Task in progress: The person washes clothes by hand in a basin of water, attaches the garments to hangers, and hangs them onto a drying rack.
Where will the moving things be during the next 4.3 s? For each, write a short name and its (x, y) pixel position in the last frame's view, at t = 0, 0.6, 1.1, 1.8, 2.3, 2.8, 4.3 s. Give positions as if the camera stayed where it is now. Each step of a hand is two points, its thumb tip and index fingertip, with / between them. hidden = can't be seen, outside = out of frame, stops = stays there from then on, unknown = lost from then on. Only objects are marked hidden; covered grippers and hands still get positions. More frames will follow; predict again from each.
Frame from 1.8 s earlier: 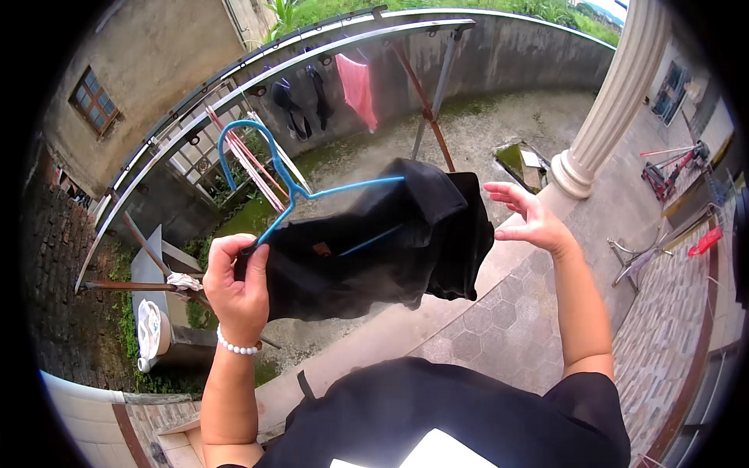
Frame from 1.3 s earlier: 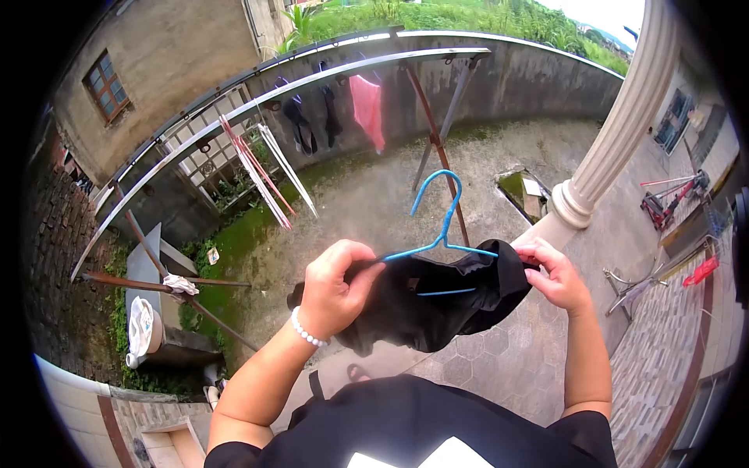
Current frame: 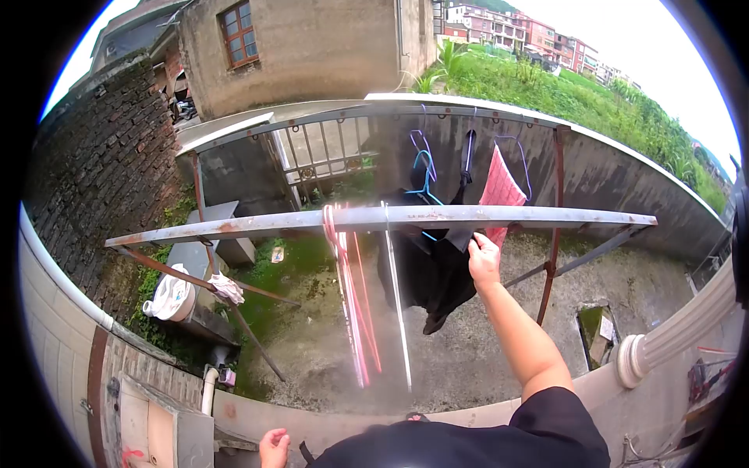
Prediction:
black top: (433, 269) (374, 184) (380, 172) hidden hidden hidden hidden
blue hanger: (425, 193) (377, 130) (374, 147) hidden hidden hidden hidden
left hand: (287, 437)/(285, 430) outside outside outside outside unknown
right hand: (469, 240)/(465, 234) (388, 161)/(392, 157) (375, 186)/(389, 176) (290, 458)/(288, 452) unknown

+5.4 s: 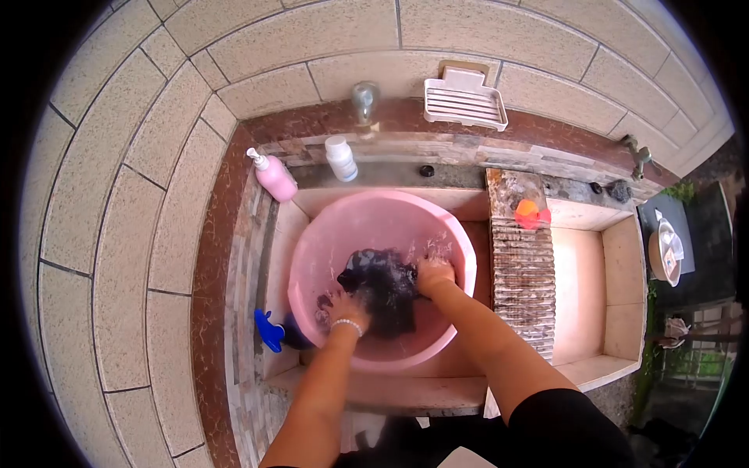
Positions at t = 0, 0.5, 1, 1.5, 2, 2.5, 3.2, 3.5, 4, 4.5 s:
black shorts: (380, 290) (396, 298) (362, 236) (414, 254) (426, 338) (432, 373) (395, 331) (390, 345) (373, 321) (380, 339)
left hand: (368, 316)/(354, 290) (364, 329)/(340, 279) (403, 287)/(363, 240) (326, 228)/(321, 186) (430, 393)/(484, 350) (423, 463)/(466, 441) (364, 319)/(367, 294) (339, 301)/(348, 290) (366, 274)/(353, 263) (375, 310)/(354, 287)
right hand: (411, 282)/(415, 262) (402, 252)/(434, 244) unknown

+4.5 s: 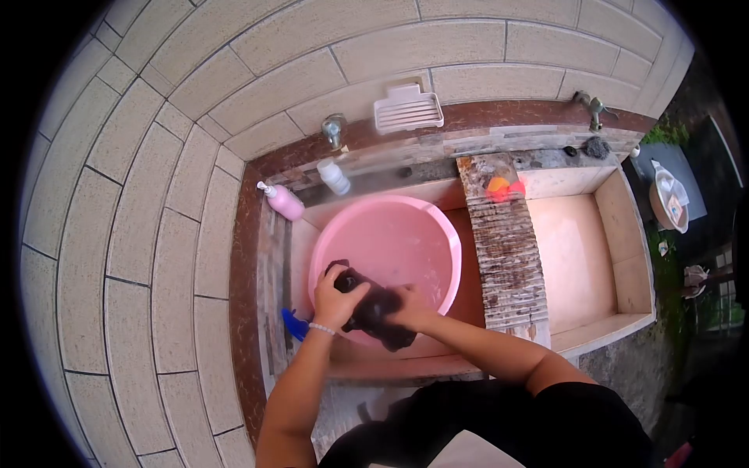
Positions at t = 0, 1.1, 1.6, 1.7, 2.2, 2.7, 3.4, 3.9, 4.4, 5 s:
black shorts: (374, 309) (374, 264) (372, 282) (378, 282) (366, 302) (364, 289) (368, 314) (387, 319) (405, 321) (536, 399)
left hand: (367, 286)/(350, 271) (346, 277)/(329, 274) (321, 275)/(355, 259) (328, 276)/(361, 264) (345, 274)/(368, 261) (386, 267)/(381, 260) (401, 294)/(389, 296) (418, 305)/(412, 302) (447, 308)/(428, 310) (577, 359)/(554, 374)
right hand: (382, 316)/(386, 289) (414, 229)/(385, 222) (397, 249)/(393, 239) (399, 251)/(394, 240) (381, 316)/(357, 273) (360, 362)/(353, 352) (359, 375)/(348, 367) (345, 372)/(341, 369) (364, 352)/(361, 347) (481, 442)/(470, 437)

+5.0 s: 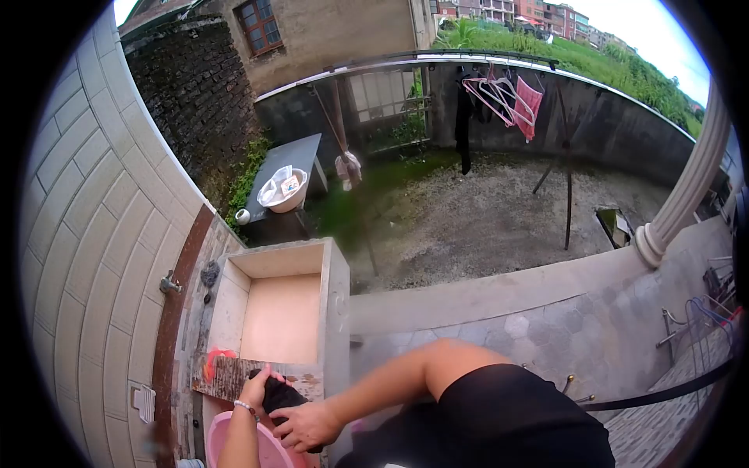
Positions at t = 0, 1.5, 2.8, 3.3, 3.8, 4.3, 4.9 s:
black shorts: (282, 400) (463, 105) (443, 86) (439, 82) (448, 102) (447, 101) (456, 114)
left hand: (266, 362)/(278, 380) (437, 155)/(431, 153) (398, 47)/(402, 50) (393, 31)/(407, 35) (396, 53)/(401, 60) (379, 88)/(372, 86) (383, 91)/(389, 92)
right hand: (313, 446)/(298, 454) (466, 71)/(468, 66) (492, 76)/(484, 68) (472, 102)/(464, 101) (490, 127)/(490, 119) (500, 89)/(503, 87) (502, 104)/(502, 97)

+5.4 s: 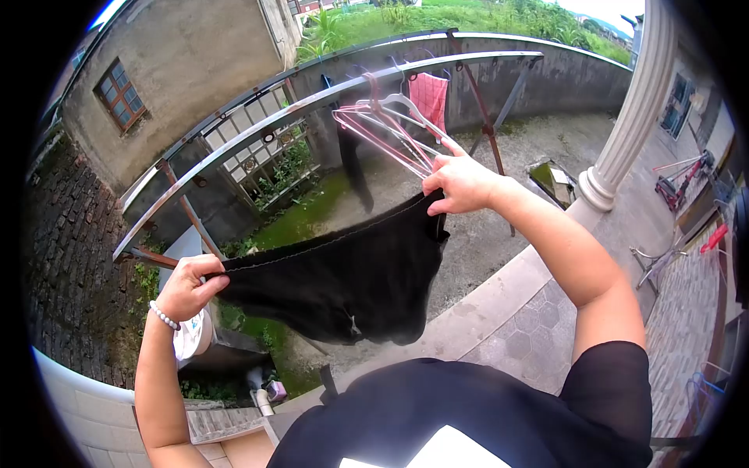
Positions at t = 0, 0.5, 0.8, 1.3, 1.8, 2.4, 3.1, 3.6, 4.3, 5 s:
black shorts: (345, 281) (342, 268) (340, 272) (335, 283) (348, 265) (355, 270) (329, 281) (318, 302) (329, 311) (341, 323)
white plastic hanger: (410, 119) (410, 119) (409, 116) (448, 116) (524, 185) (466, 222) (379, 165) (293, 233) (307, 254) (354, 228)
left hand: (226, 283)/(218, 280) (255, 266)/(248, 254) (274, 274)/(263, 262) (273, 277)/(261, 265) (292, 264)/(285, 255) (291, 268)/(284, 259) (270, 211)/(251, 206) (201, 280)/(185, 283) (227, 296)/(214, 303) (230, 295)/(233, 285)
right hand: (435, 212)/(431, 196) (419, 173)/(415, 161) (427, 137)/(429, 130) (487, 130)/(485, 127) (604, 210)/(594, 201) (550, 241)/(540, 227) (403, 294)/(394, 268) (432, 267)/(431, 254) (419, 252)/(411, 234) (462, 218)/(459, 210)

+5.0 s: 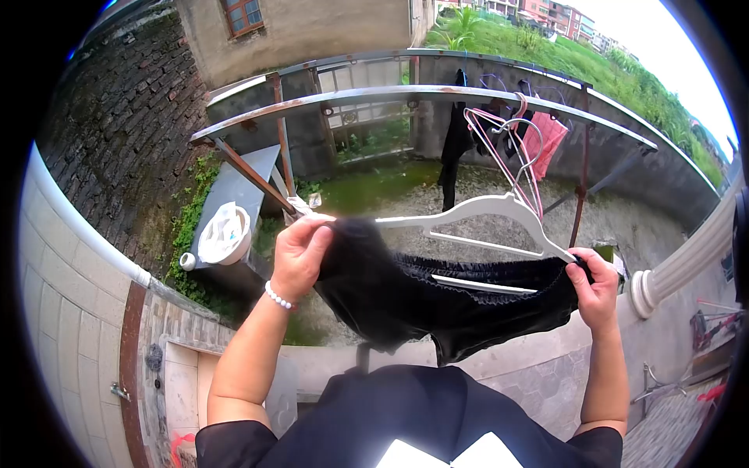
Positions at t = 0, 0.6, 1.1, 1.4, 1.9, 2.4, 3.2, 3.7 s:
black shorts: (433, 307) (464, 308) (518, 304) (514, 295) (510, 293) (476, 304) (444, 273) (416, 205)
white plastic hanger: (486, 228) (497, 241) (471, 235) (463, 220) (444, 223) (461, 235) (432, 213) (419, 143)
left hand: (329, 230)/(335, 221) (370, 242)/(374, 246) (409, 233)/(400, 237) (390, 213)/(381, 217) (366, 225)/(358, 236) (403, 228)/(399, 231) (345, 248)/(347, 244) (269, 321)/(271, 318)
right hand: (568, 265)/(568, 257) (574, 269)/(576, 264) (570, 265)/(563, 260) (576, 244)/(576, 233) (577, 253)/(566, 253) (552, 271)/(537, 250) (479, 238)/(475, 233) (440, 161)/(442, 161)

